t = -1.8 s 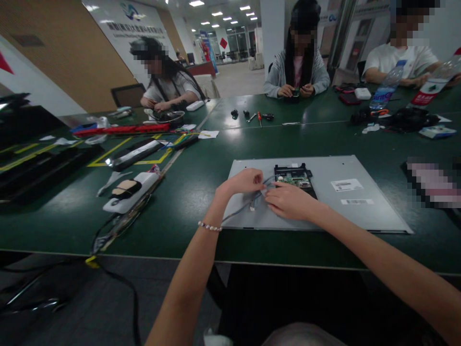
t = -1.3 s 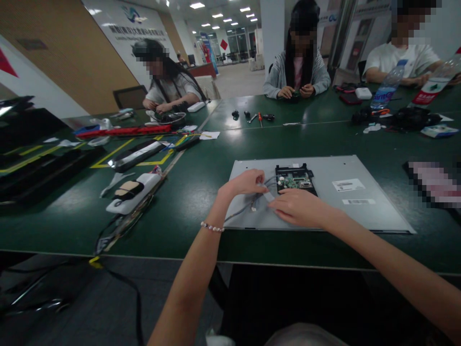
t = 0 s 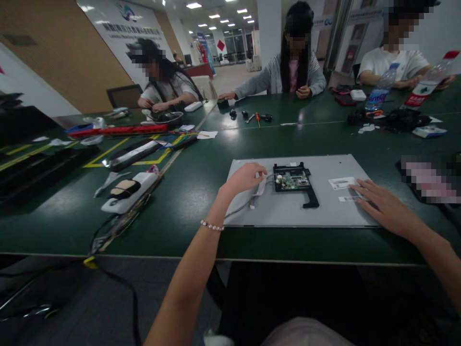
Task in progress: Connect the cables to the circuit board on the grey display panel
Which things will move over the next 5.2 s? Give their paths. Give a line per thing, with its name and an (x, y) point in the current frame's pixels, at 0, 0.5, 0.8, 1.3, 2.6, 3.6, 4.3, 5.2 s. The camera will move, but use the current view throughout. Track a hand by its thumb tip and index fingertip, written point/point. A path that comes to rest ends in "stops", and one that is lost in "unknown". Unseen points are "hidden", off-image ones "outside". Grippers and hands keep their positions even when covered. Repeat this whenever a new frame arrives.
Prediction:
long white tape strip: (261, 186) (257, 184) (265, 180) (261, 176) (264, 179) (264, 181) (269, 185) (262, 180)
left hand: (261, 177)/(267, 176) (253, 172)/(259, 173) (257, 169)/(260, 170) (257, 169)/(260, 167) (267, 178)/(263, 178) (265, 173)/(263, 177) (267, 183)/(268, 184) (263, 169)/(261, 172)

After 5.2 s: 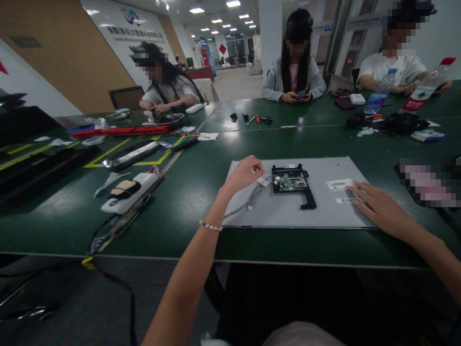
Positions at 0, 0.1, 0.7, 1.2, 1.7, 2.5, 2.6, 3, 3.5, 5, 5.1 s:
grey display panel: (305, 194) (305, 194) (277, 187) (242, 180) (236, 179) (236, 177) (236, 177) (236, 176) (237, 176) (258, 190) (260, 191)
circuit board in black bracket: (290, 181) (290, 181) (290, 181) (235, 169) (229, 165) (222, 161) stops
long white tape strip: (262, 181) (260, 180) (229, 171) (201, 163) (201, 163) hidden hidden hidden (211, 136) (218, 146) (218, 146)
grey cable bundle: (247, 203) (247, 203) (247, 203) (247, 203) (247, 203) (247, 203) (182, 179) (173, 180) (246, 201) stops
left hand: (263, 171)/(261, 174) (261, 168)/(259, 171) (248, 159)/(249, 161) (257, 170)/(257, 168) (239, 173)/(232, 163) (219, 159)/(214, 156) (210, 159)/(205, 154) (198, 161)/(200, 159) (208, 142)/(210, 142) unknown
right hand: (357, 205)/(348, 188) (355, 205)/(347, 187) (324, 197)/(321, 184) (280, 189)/(279, 177) (269, 186)/(268, 175) (269, 185)/(268, 174) (269, 185)/(268, 175) (268, 187)/(268, 175) (268, 188)/(267, 176) (313, 174)/(311, 164) (319, 169)/(320, 159)

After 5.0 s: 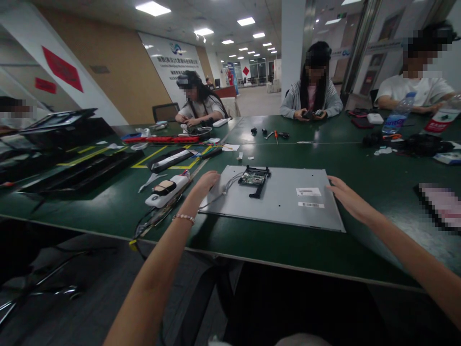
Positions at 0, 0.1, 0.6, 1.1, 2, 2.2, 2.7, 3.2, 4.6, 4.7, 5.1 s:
grey display panel: (274, 197) (276, 198) (292, 202) (304, 202) (308, 203) (309, 203) (314, 205) stops
circuit board in black bracket: (254, 179) (254, 179) (254, 179) (254, 179) (288, 185) (294, 188) (303, 192) stops
right hand: (328, 186)/(326, 177) (333, 181)/(335, 172) (349, 182)/(355, 170) (346, 193)/(350, 181) (349, 195)/(350, 185) (350, 195)/(352, 186) (354, 196)/(357, 187) (354, 195)/(358, 183) (324, 196)/(320, 176) (316, 199)/(312, 175) (314, 200)/(310, 178)

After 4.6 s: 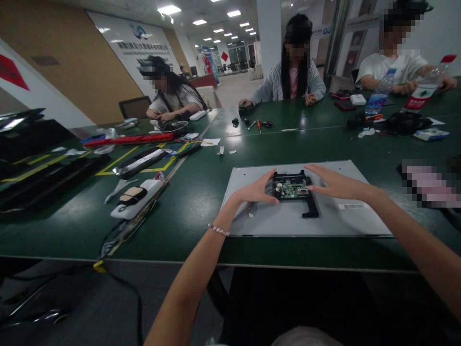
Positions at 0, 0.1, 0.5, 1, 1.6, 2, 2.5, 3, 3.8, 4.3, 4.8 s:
circuit board in black bracket: (292, 187) (291, 187) (289, 185) (291, 177) (292, 176) (294, 176) (297, 180) (296, 184) (293, 188) stops
small white tape piece: (233, 152) (233, 152) (233, 152) (233, 150) (251, 155) (266, 160) (293, 168) (293, 171) (288, 171) (295, 172) (295, 172)
left hand: (277, 203)/(277, 169) (277, 203)/(277, 169) (249, 181)/(250, 165) (234, 152)/(234, 151) (235, 150)/(232, 151) (241, 144)/(239, 146) (290, 171)/(293, 173) (289, 181)/(291, 172) (284, 183)/(281, 170) (228, 157)/(227, 151) (219, 156)/(217, 149)
right hand: (310, 189)/(305, 167) (302, 193)/(296, 167) (300, 194)/(295, 170) (301, 193)/(295, 168) (300, 192)/(294, 167) (300, 191)/(297, 165) (301, 175)/(295, 168) (303, 175)/(296, 175) (296, 175)/(291, 175) (305, 164)/(299, 165) (304, 164)/(299, 165)

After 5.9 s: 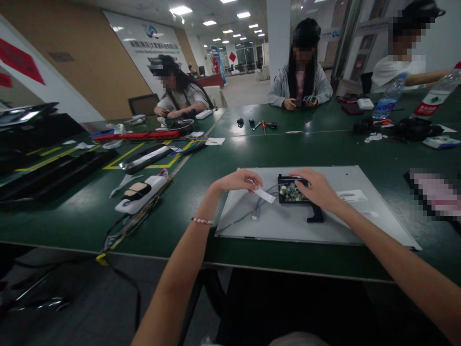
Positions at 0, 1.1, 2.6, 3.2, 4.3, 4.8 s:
grey display panel: (306, 204) (306, 204) (306, 204) (306, 204) (306, 203) (282, 195)
left hand: (260, 191)/(263, 189) (262, 196)/(265, 194) (264, 200)/(263, 197) (263, 200)/(261, 197) (237, 159)/(237, 165) (253, 165)/(251, 167)
right hand: (298, 183)/(287, 177) (275, 208)/(271, 211) (272, 217)/(264, 216) (280, 213)/(271, 215) (356, 221)/(343, 201) (321, 211)/(314, 193)

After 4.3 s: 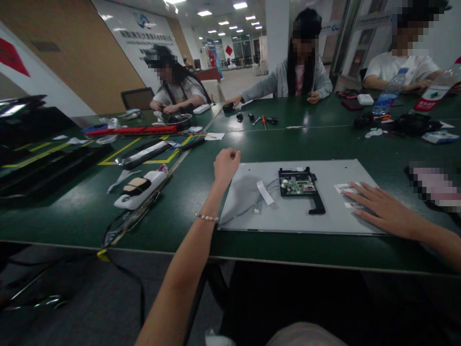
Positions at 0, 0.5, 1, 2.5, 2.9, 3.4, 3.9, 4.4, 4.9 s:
grey display panel: (307, 197) (284, 189) (248, 177) hidden (240, 172) (239, 169) (240, 171) (243, 174) hidden
circuit board in black bracket: (298, 185) (298, 185) (245, 165) (228, 155) stops
long white tape strip: (265, 192) (265, 192) (265, 192) hidden (201, 158) (215, 150) (227, 142) stops
grey cable bundle: (255, 204) (255, 204) (255, 204) (207, 159) (204, 158) (193, 168) stops
left hand: (239, 153)/(239, 159) (255, 159)/(252, 161) (262, 168)/(259, 163) (203, 166)/(201, 167) (198, 156)/(198, 160) (223, 145)/(224, 147) (218, 150)/(217, 144) (210, 162)/(201, 157) (205, 164)/(197, 164)
right hand: (357, 213)/(344, 193) (323, 204)/(315, 186) (279, 189)/(278, 176) unknown

